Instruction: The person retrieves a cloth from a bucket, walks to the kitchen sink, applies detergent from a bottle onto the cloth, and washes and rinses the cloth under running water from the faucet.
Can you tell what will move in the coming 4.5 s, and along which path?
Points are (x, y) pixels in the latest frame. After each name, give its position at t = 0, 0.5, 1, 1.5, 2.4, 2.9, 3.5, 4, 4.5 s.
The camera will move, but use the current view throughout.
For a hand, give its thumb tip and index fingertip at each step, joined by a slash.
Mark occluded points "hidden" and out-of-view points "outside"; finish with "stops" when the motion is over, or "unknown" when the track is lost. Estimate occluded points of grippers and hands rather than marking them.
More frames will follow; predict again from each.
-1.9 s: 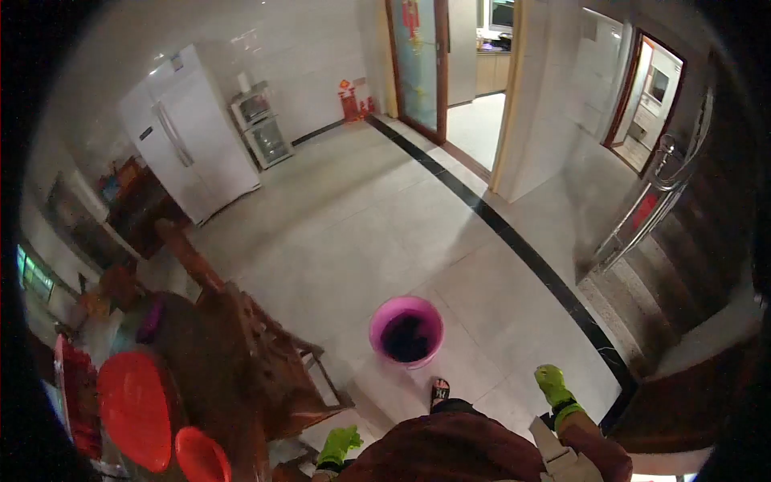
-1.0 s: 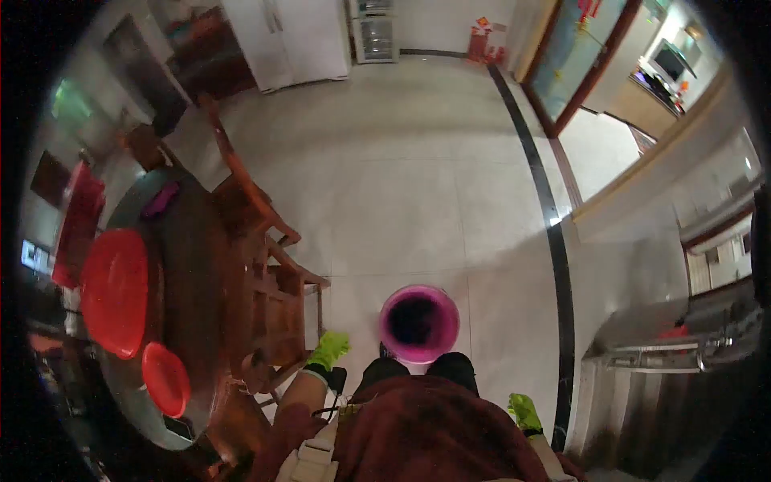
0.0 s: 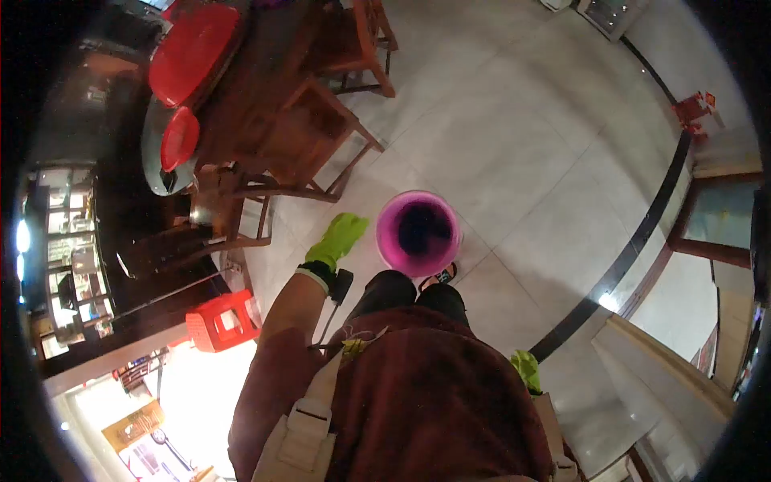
left hand: (365, 226)/(363, 225) (358, 233)/(357, 247) (339, 107)/(341, 114) (338, 99)/(336, 107) (345, 95)/(337, 102) (397, 60)/(392, 72) (420, 34)/(417, 42) outside outside
right hand: (512, 354)/(516, 348) (551, 285)/(551, 279) (542, 197)/(540, 197) (514, 122)/(518, 132) (526, 111)/(528, 120) (531, 66)/(533, 69) (493, 44)/(494, 40) (548, 57)/(548, 60) (512, 46)/(514, 50)

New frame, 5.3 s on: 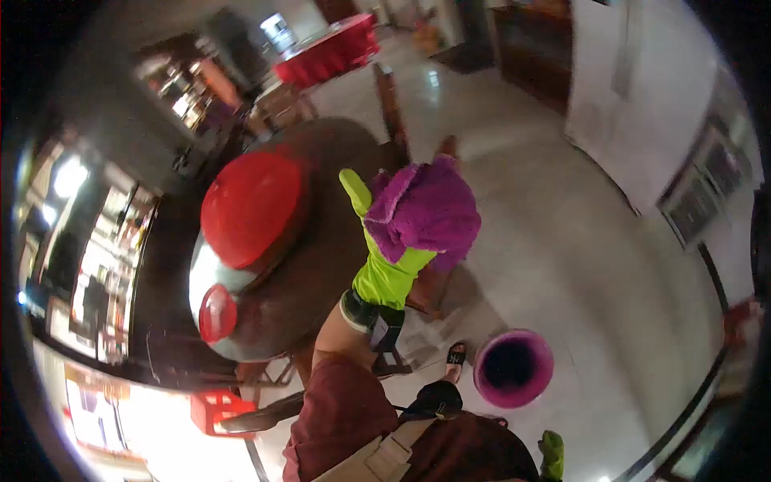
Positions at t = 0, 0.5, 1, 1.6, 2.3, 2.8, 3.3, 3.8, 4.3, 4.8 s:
purple cloth: (424, 212) (660, 399) (663, 331) (686, 458) hidden hidden hidden hidden hidden hidden
left hand: (343, 178)/(425, 159) (695, 375)/(690, 376) (684, 356)/(675, 359) unknown
right hand: (539, 439)/(544, 433) outside outside outside unknown

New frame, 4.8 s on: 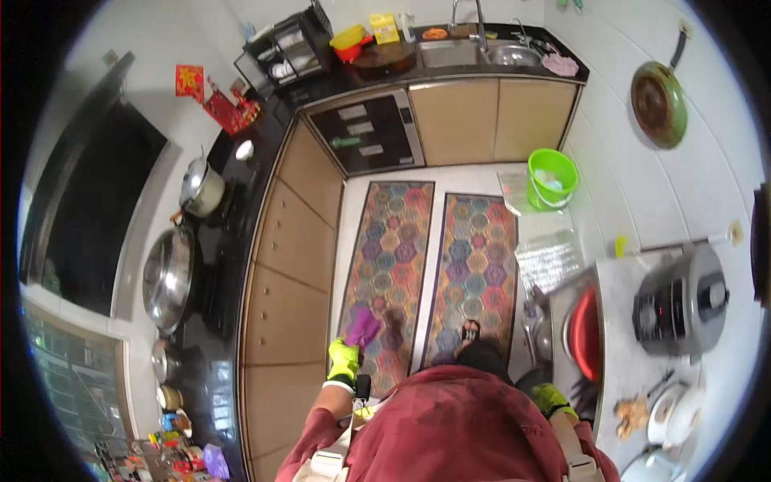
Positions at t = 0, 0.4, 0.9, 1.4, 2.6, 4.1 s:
purple cloth: (361, 328) (381, 265) (390, 73) (387, 68) (405, 61) (414, 60)
left hand: (357, 343)/(354, 339) (371, 240)/(370, 245) (366, 61)/(377, 63) (388, 69)/(386, 70) (411, 51)/(411, 55) (383, 13)/(373, 12)
right hand: (532, 384)/(531, 387) (513, 190)/(513, 192) (516, 132)/(517, 139) (460, 29)/(458, 31) (381, 16)/(381, 15) (386, 16)/(382, 14)

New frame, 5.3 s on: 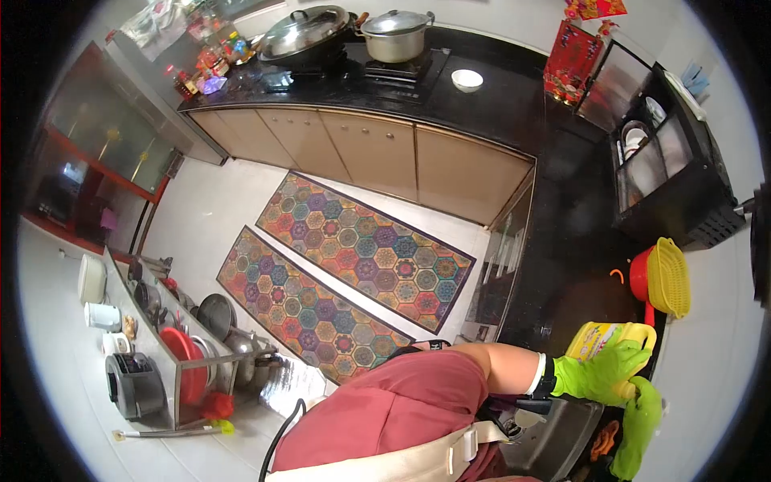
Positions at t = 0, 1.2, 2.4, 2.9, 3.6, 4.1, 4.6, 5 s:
yellow detergent bottle: (608, 349) (629, 343) (605, 364) (607, 364) (607, 366) (615, 360) (657, 369) (656, 380)
left hand: (634, 393)/(638, 358) (633, 383)/(644, 352) (635, 373)/(640, 355) (634, 376)/(642, 356) (637, 378)/(644, 360) (660, 374)/(660, 361) (696, 374)/(685, 370) (687, 395)/(686, 384)
right hand: (634, 394)/(639, 380) (622, 390)/(637, 377) (647, 395)/(644, 395) (654, 394)/(642, 403) (662, 400)/(652, 405) (641, 432)/(635, 432) outside outside

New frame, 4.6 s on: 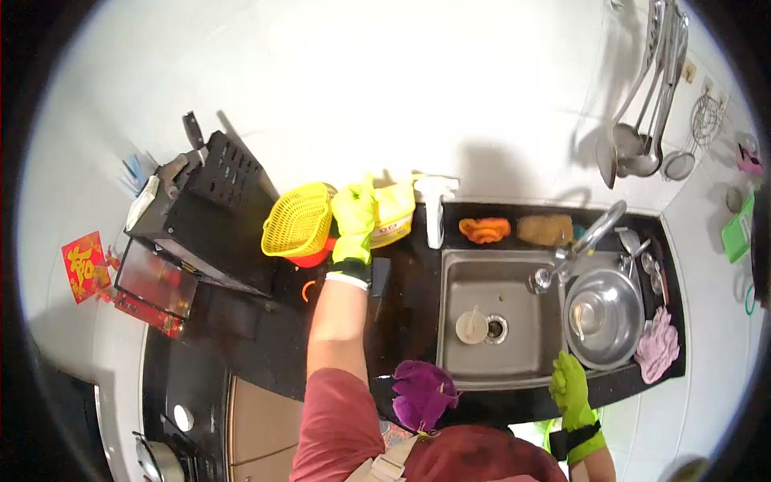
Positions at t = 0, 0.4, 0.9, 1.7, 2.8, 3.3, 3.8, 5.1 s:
purple cloth: (423, 394) (423, 394) (424, 388) (531, 330) (542, 332) (476, 356) (513, 321) (499, 301)
small white bowl with spoon: (471, 327) (471, 327) (471, 327) (471, 327) (471, 327) (471, 327) (471, 327) (418, 321)
left hand: (370, 176)/(370, 196) (389, 194)/(378, 199) (433, 397)/(421, 382) (523, 328)/(531, 315) (536, 316)/(537, 308) (473, 336)/(477, 336) (490, 298)/(507, 298) (418, 327)/(412, 320)
right hand: (562, 357)/(561, 363) (563, 349)/(556, 359) (532, 335)/(524, 326) (524, 334)/(506, 332) (555, 286)/(548, 274) (551, 248)/(552, 231) (529, 302)/(521, 294) (511, 286)/(501, 286)

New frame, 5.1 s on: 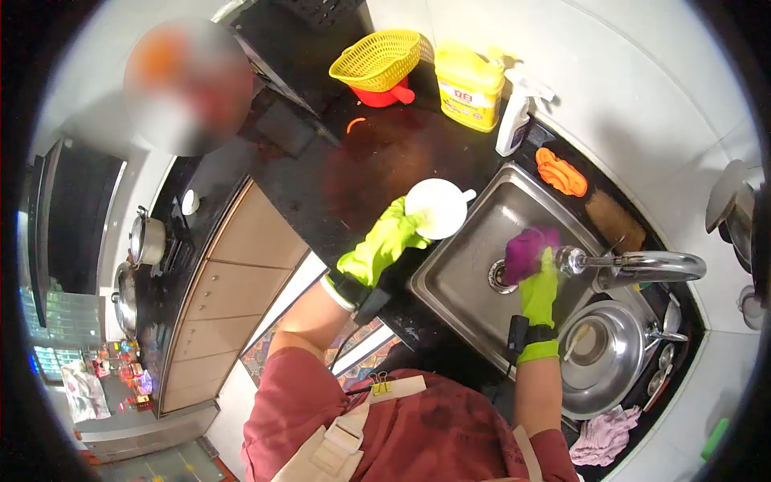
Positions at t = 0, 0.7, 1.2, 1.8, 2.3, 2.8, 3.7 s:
purple cloth: (529, 253) (530, 257) (527, 276) (537, 271) (531, 275) (526, 279) (532, 260)
small white bowl with spoon: (436, 208) (410, 190) stops
left hand: (427, 211)/(429, 202) (521, 225)/(537, 243) (542, 257)/(548, 263) (535, 250)/(541, 243) (533, 254)/(538, 261) (537, 276)/(538, 269) (533, 241)/(542, 251)
right hand: (550, 249)/(541, 240) (530, 254)/(536, 251) (535, 253)/(539, 250) (572, 259)/(561, 249) (537, 259)/(537, 261) (551, 249)/(546, 251) (565, 252)/(561, 242)

